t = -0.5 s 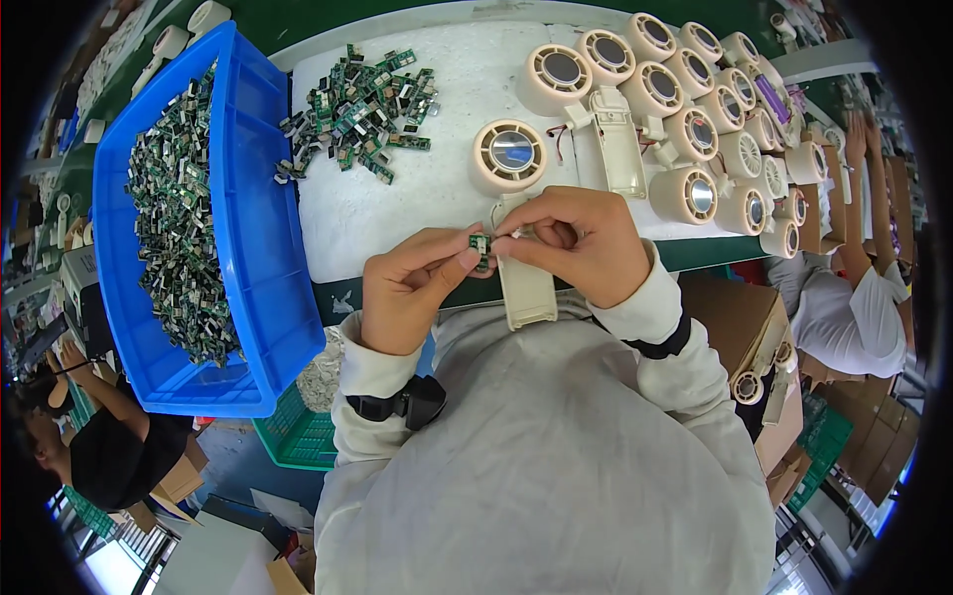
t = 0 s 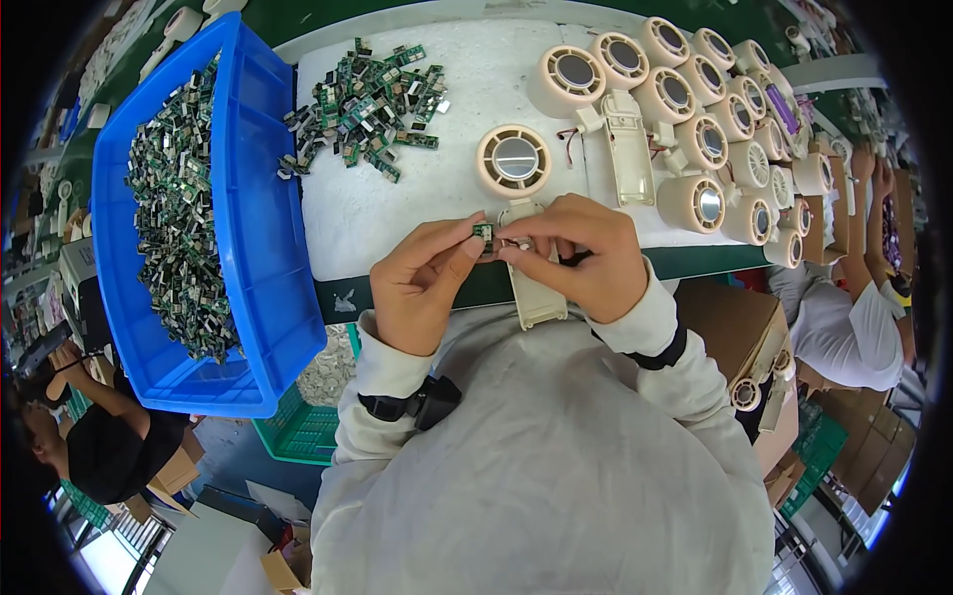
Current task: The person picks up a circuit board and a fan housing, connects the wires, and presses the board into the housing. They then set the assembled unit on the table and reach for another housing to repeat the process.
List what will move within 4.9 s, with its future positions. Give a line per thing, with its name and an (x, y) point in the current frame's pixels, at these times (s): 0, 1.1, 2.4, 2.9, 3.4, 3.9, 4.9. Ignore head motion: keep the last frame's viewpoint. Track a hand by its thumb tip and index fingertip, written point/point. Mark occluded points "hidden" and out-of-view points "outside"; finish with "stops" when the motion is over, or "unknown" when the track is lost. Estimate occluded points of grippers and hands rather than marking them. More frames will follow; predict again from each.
cream fan housing: (523, 213) (523, 213) (523, 213) (553, 7) outside stops
small green circuit board: (482, 235) (498, 241) (472, 216) outside hidden hidden hidden
cream fan housing: hidden hidden hidden outside outside outside (491, 213)
left hand: (474, 254)/(481, 222) (481, 259)/(484, 224) (469, 243)/(459, 203) (385, 198)/(365, 171) (405, 191)/(379, 166) (395, 198)/(384, 177) (405, 193)/(388, 174)
right hand: (519, 259)/(509, 236) (523, 247)/(529, 234) (505, 231)/(506, 210) outside outside outside (523, 175)/(536, 134)

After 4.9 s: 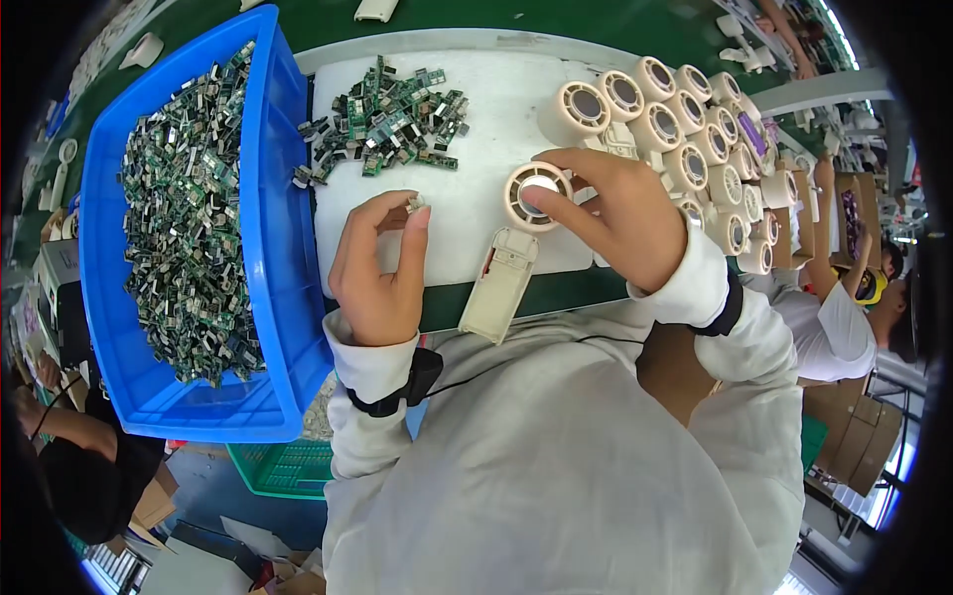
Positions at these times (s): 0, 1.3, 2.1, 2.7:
small green circuit board: (415, 204) (476, 322) (447, 269) (460, 270)
left hand: (420, 219)/(405, 199) (505, 332)/(493, 311) (460, 285)/(444, 251) (474, 278)/(460, 250)
right hand: (537, 205)/(545, 168) (513, 293)/(493, 269) (498, 277)/(498, 258) (500, 279)/(497, 260)

